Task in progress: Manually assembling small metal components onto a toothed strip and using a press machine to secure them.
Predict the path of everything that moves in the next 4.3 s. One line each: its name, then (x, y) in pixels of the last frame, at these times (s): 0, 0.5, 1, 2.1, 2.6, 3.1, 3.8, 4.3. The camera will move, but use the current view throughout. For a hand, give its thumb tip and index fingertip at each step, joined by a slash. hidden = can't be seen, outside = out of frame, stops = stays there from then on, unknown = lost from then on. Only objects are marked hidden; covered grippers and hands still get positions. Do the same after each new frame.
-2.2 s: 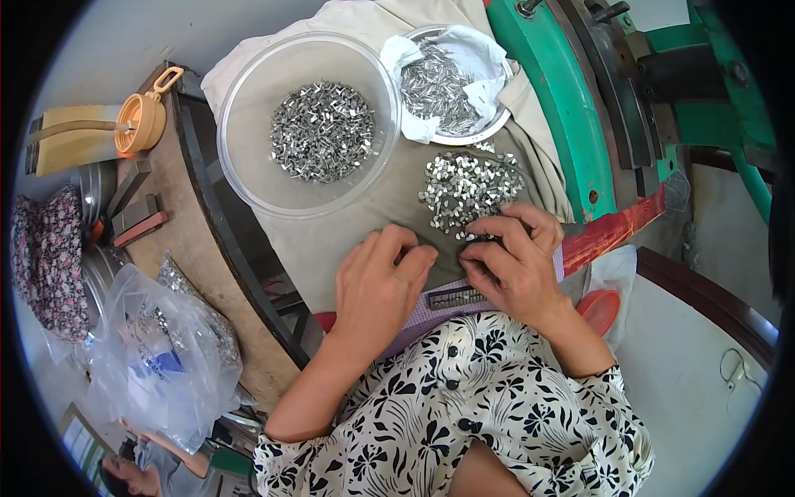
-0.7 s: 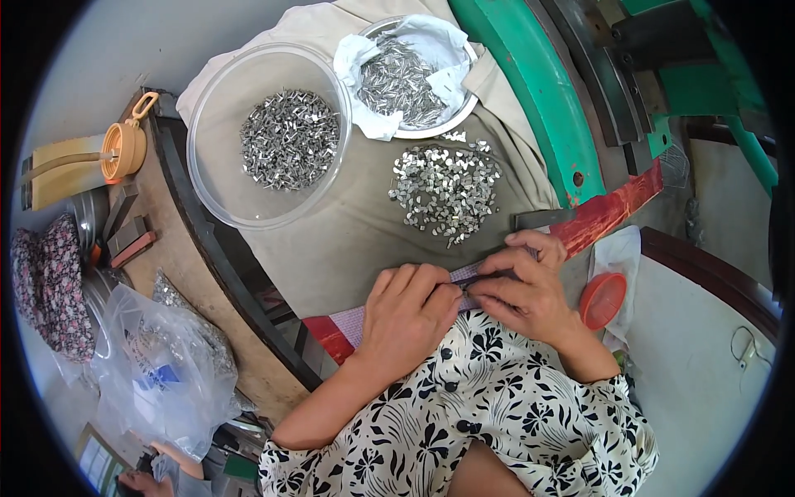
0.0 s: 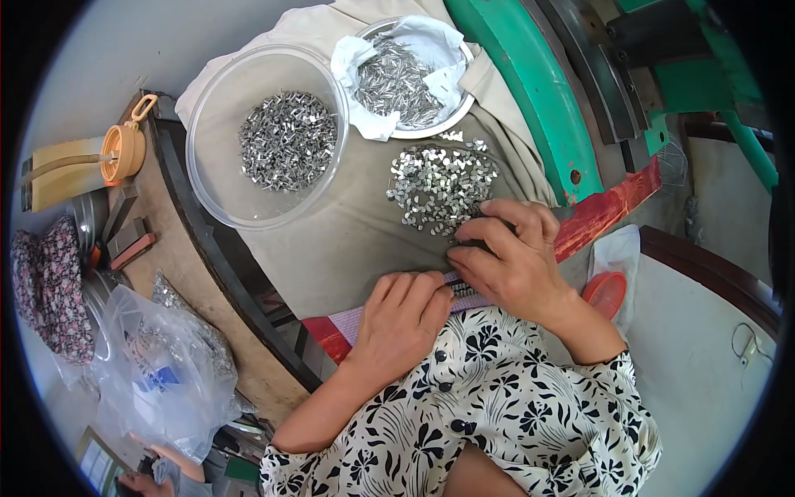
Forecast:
dark toothed metal strip: (461, 288) (464, 287) (448, 285) (440, 286) (450, 284) (456, 280) (453, 283) (446, 284)
left hand: (443, 304)/(443, 293) (441, 310)/(443, 291) (422, 307)/(417, 288) (418, 304)/(417, 294) (431, 305)/(423, 289) (446, 297)/(444, 287) (431, 300)/(432, 294) (415, 282)/(416, 273)
right hand: (461, 263)/(460, 255) (482, 295)/(484, 285) (463, 254)/(466, 248) (462, 296)/(457, 288) (452, 238)/(443, 231) (472, 276)/(474, 267) (459, 249)/(457, 242) (452, 257)/(450, 250)

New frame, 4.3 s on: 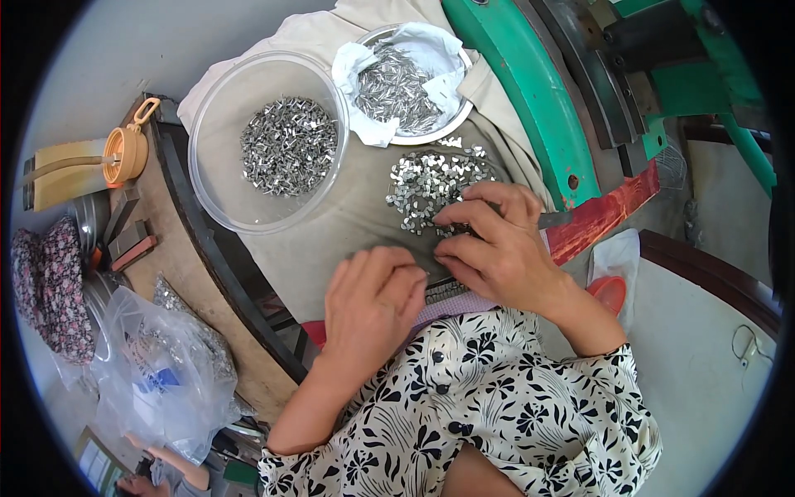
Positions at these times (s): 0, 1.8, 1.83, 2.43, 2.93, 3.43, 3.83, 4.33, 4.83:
dark toothed metal strip: (445, 290) (447, 285) (446, 285) (426, 297) (428, 295) (410, 302) (413, 300) (429, 294) (427, 292)
left hand: (414, 287)/(414, 278) (436, 304)/(434, 293) (436, 305)/(434, 293) (402, 318)/(393, 299) (398, 322)/(399, 310) (403, 324)/(392, 300) (399, 325)/(401, 303) (393, 319)/(389, 306) (381, 318)/(381, 299)
right hand: (451, 262)/(449, 255) (472, 299)/(465, 295) (470, 299)/(463, 295) (470, 304)/(461, 297) (473, 300)/(458, 294) (444, 311)/(430, 300) (447, 310)/(434, 305) (479, 299)/(476, 283) (477, 293)/(472, 278)

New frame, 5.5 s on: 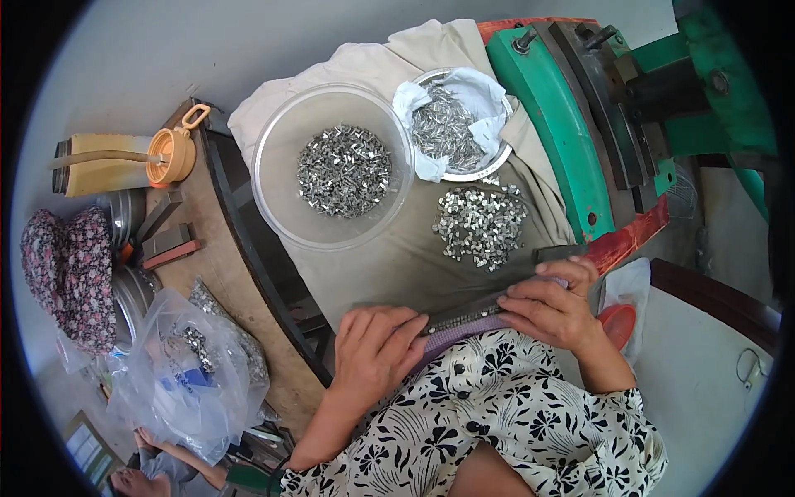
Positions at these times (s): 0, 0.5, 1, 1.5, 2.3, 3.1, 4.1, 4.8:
dark toothed metal strip: (462, 317) (457, 300) (462, 304) (460, 304) (463, 306) (460, 305) (456, 305) (465, 298)
left hand: (417, 341)/(419, 320) (418, 325)/(418, 304) (424, 330)/(421, 309) (426, 324)/(424, 316) (423, 329)/(422, 310) (423, 327)/(422, 310) (422, 328)/(420, 306) (449, 314)/(448, 308)
right hand: (506, 318)/(505, 306) (498, 305)/(497, 291) (500, 308)/(498, 292) (498, 308)/(496, 292) (502, 316)/(503, 307) (479, 279)/(470, 276) (498, 311)/(491, 305) (492, 300)/(487, 293)

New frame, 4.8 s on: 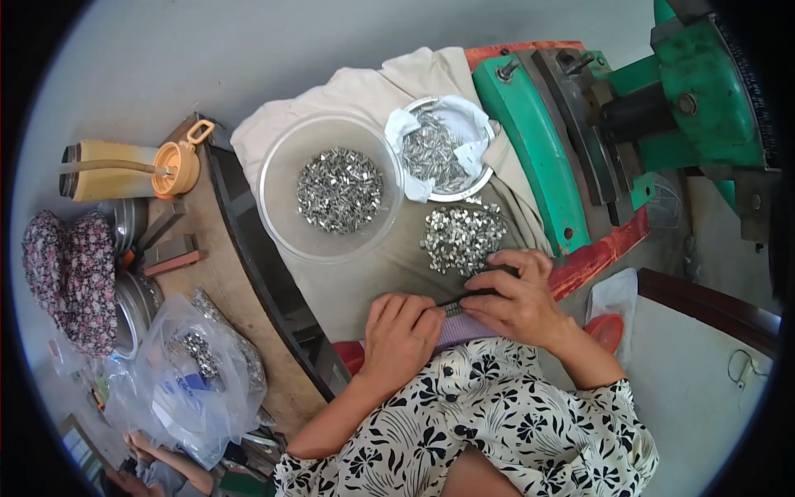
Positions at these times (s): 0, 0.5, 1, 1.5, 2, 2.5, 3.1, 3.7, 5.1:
left hand: (436, 323)/(435, 317) (429, 309)/(424, 294) (445, 281)/(447, 264) (447, 198)/(446, 163) (455, 156)/(446, 151) (447, 149)/(442, 144) (456, 149)/(450, 145) (439, 208)/(440, 197) (435, 340)/(452, 314)
right hand: (476, 310)/(471, 304) (425, 180)/(416, 163) (420, 172)/(412, 163) (437, 160)/(436, 158) (461, 138)/(455, 141) (460, 146)/(446, 157) (469, 130)/(458, 141) (455, 143)/(458, 145) (446, 289)/(447, 278)

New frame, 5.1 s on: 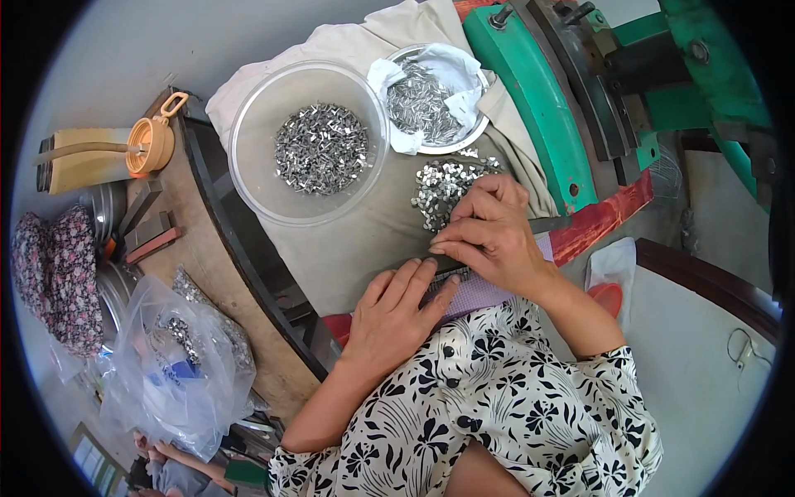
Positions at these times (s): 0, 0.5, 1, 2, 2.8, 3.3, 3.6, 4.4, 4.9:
dark toothed metal strip: (447, 275) (425, 284) (406, 291) (406, 293) (407, 292) (415, 288) (418, 286) stops
left hand: (432, 308)/(449, 279) (396, 309)/(384, 283) (396, 309)/(388, 289) stops
right hand: (441, 251)/(442, 239) (436, 261)/(438, 249) (401, 287)/(401, 277) (404, 292)/(404, 281) (406, 292)/(410, 277) (417, 289)/(421, 275) (424, 289)/(429, 272) (420, 288)/(421, 274) (427, 288)/(429, 273)

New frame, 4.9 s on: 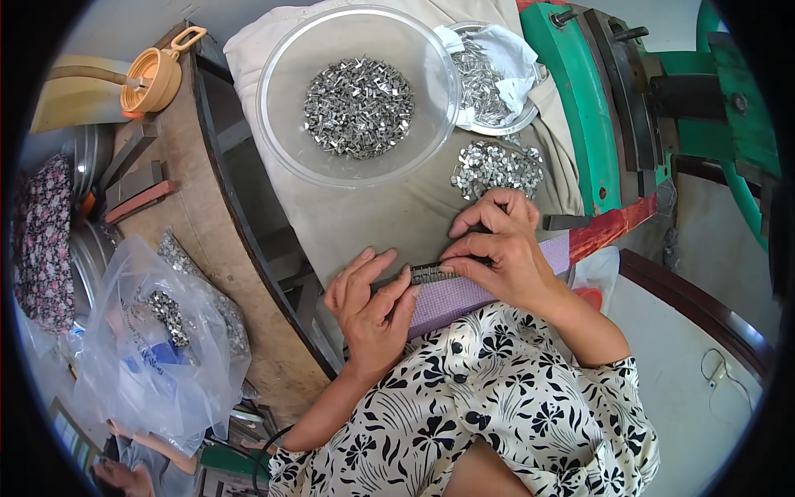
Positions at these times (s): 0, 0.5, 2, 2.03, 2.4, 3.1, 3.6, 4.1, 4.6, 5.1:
dark toothed metal strip: (439, 271) hidden hidden hidden (448, 270) (448, 270) (453, 269) (432, 274) (438, 273) (457, 267)
right hand: (447, 273)/(452, 259) (456, 273)/(455, 259) (483, 265)/(485, 253) (485, 265)/(486, 252) (483, 248)/(483, 233) (503, 256)/(507, 247) (495, 262)/(494, 250) (438, 282)/(438, 264) (452, 277)/(449, 262) (569, 242)/(578, 222)

